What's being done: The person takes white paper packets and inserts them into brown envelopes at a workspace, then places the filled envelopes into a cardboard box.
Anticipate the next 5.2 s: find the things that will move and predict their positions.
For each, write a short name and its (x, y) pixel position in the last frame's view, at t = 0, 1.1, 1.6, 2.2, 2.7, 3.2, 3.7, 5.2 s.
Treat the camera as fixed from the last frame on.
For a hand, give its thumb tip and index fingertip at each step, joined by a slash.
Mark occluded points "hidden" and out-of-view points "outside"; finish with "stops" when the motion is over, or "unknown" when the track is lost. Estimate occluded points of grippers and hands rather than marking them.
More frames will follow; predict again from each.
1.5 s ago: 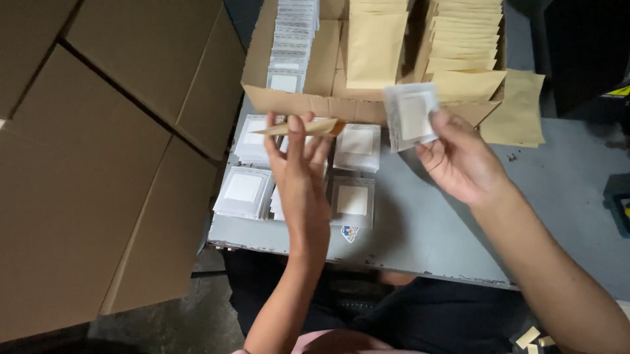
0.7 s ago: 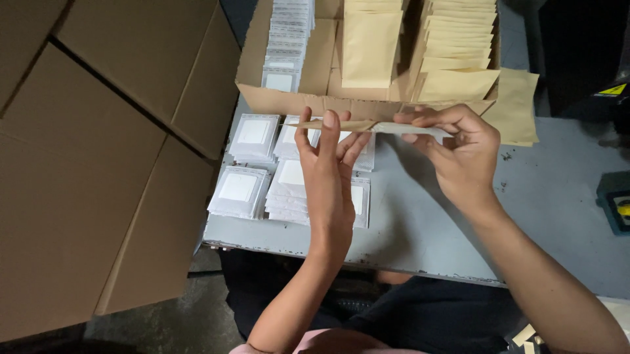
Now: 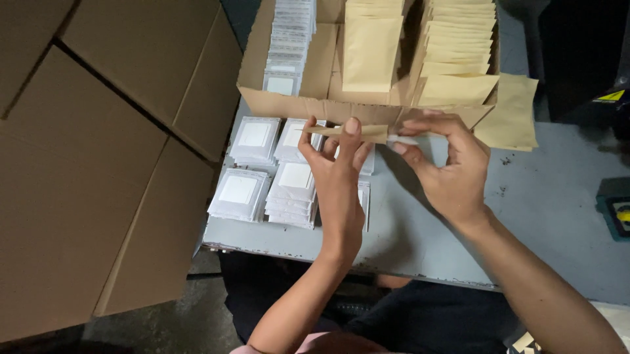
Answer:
brown paper envelope: (346, 133) (389, 148) (376, 145) (382, 170) (381, 121) (373, 55) (365, 68) (374, 60)
left hand: (360, 115)/(313, 115) (345, 122)/(380, 123) (345, 126)/(351, 123) (368, 153)/(366, 152) (359, 111)/(355, 104) (328, 36)/(344, 37) (322, 43)/(345, 47) (392, 125)/(383, 123)
right hand: (392, 140)/(407, 120) (388, 151)/(402, 125) (381, 169)/(393, 160) (398, 147)/(399, 144) (423, 100)/(434, 91) (401, 32)/(403, 26) (407, 36)/(395, 51) (497, 149)/(499, 109)

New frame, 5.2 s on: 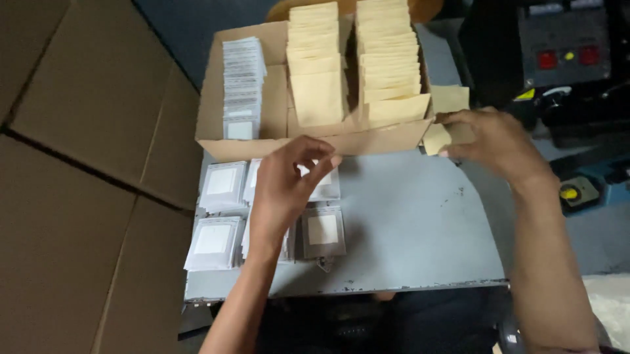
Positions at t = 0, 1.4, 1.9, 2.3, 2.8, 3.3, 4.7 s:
brown paper envelope: (448, 116) (363, 156) (361, 167) (355, 178) (347, 178) (350, 178) (363, 174)
left hand: (340, 158)/(333, 156) (340, 172)/(336, 162) (346, 193)/(314, 156) (324, 189)/(319, 176) (309, 188)/(319, 184) (313, 192)/(322, 190) (326, 194)/(332, 186)
right hand: (444, 156)/(438, 121) (396, 156)/(390, 129) (406, 148)/(399, 152) (386, 170)/(383, 153) (385, 171)/(383, 147) (392, 165)/(399, 142) (395, 169)/(390, 165)

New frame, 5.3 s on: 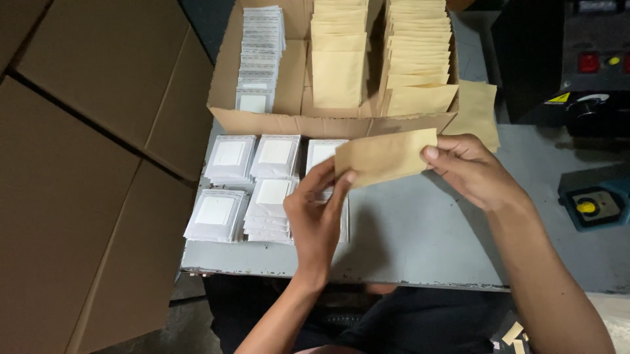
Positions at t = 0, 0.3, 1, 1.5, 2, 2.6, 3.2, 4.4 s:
brown paper envelope: (386, 157) (383, 170) (394, 142) (344, 160) (305, 163) (235, 182) (240, 178) (261, 160)
white paper packet: (344, 221) (344, 221) (344, 221) (344, 221) (344, 221) (308, 224) (317, 224) (362, 173)
left hand: (351, 172)/(347, 156) (336, 170)/(343, 168) (340, 170)/(313, 138) (370, 171)/(292, 127) (321, 165)/(252, 135) (236, 196)/(192, 149) (240, 190)/(198, 143) (241, 160)/(226, 153)
right hand: (427, 153)/(404, 142) (424, 161)/(401, 154) (438, 147)/(423, 145) (377, 193)/(363, 180) (397, 167)/(392, 169) (307, 226)/(353, 207) (322, 244)/(345, 192) (380, 178)/(394, 172)

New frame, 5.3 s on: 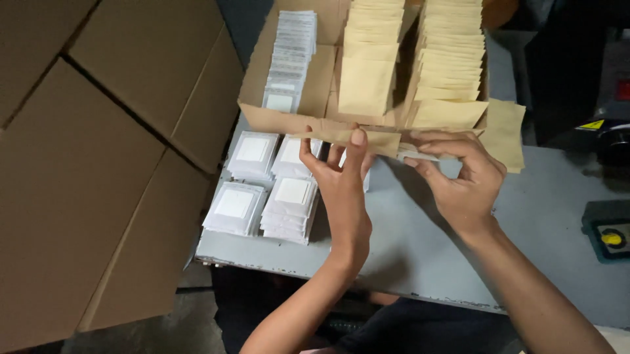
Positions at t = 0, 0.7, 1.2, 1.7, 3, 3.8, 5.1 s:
brown paper envelope: (346, 140) (372, 140) (445, 137) (379, 134) (362, 100) (355, 89) (360, 87)
left hand: (358, 134)/(314, 125) (383, 139)/(326, 128) (377, 156)/(394, 140) (356, 162)/(359, 154) (343, 67)/(352, 71) (330, 63)/(338, 59) (355, 119)/(368, 107)
right hand: (400, 158)/(424, 150) (425, 162)/(428, 135) (453, 145)/(455, 129) (392, 184)/(391, 176) (413, 65)/(423, 66) (386, 64)/(389, 55) (395, 71)/(381, 70)

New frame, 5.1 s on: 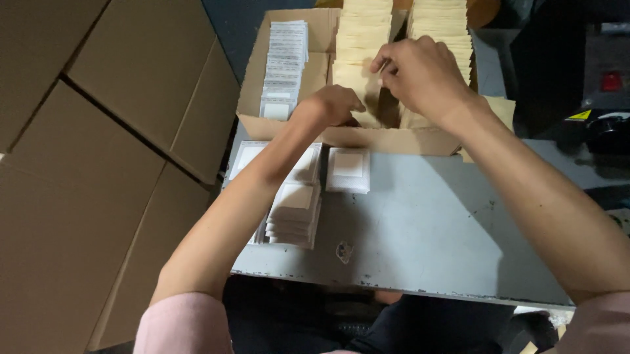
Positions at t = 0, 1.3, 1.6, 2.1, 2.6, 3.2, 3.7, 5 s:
brown paper envelope: (356, 90) (372, 101) stops
left hand: (352, 122)/(363, 109) (351, 119)/(369, 111) (349, 117)/(368, 116) (349, 119)/(368, 124) (348, 120)/(367, 108) (343, 115)/(369, 111) (367, 104)/(371, 109) (381, 152)/(382, 151)
right hand: (390, 73)/(375, 73) (399, 50)/(388, 30) (413, 38)/(404, 5) (490, 54)/(491, 27) (523, 83)/(523, 65) (515, 95)/(508, 83) (518, 115)/(506, 113) (510, 133)/(526, 117)

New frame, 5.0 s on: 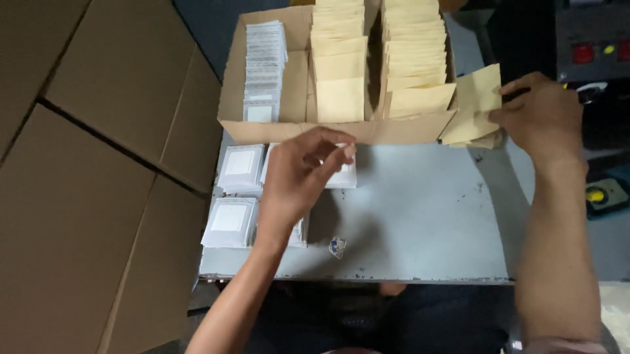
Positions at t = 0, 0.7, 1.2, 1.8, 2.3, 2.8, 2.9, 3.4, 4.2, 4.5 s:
brown paper envelope: (474, 104) (509, 52) (476, 107) (493, 78) (367, 163) (354, 161) (349, 158) (357, 158) (345, 167) (345, 166)
left hand: (353, 147)/(355, 146) (374, 186)/(377, 184) (382, 193)/(383, 186) (378, 177)/(345, 135) (333, 171)/(337, 163) (316, 162)/(318, 156) (324, 160)/(320, 151) (321, 165)/(318, 156) (311, 173)/(313, 165) (311, 175)/(315, 168)
right hand: (489, 115)/(503, 98) (542, 60)/(557, 47) (500, 110)/(510, 95) (499, 93)/(515, 56) (403, 142)/(405, 103) (399, 148)/(400, 111) (393, 147)/(399, 109) (389, 147)/(403, 130) (386, 148)/(393, 160) (394, 150)/(396, 157)

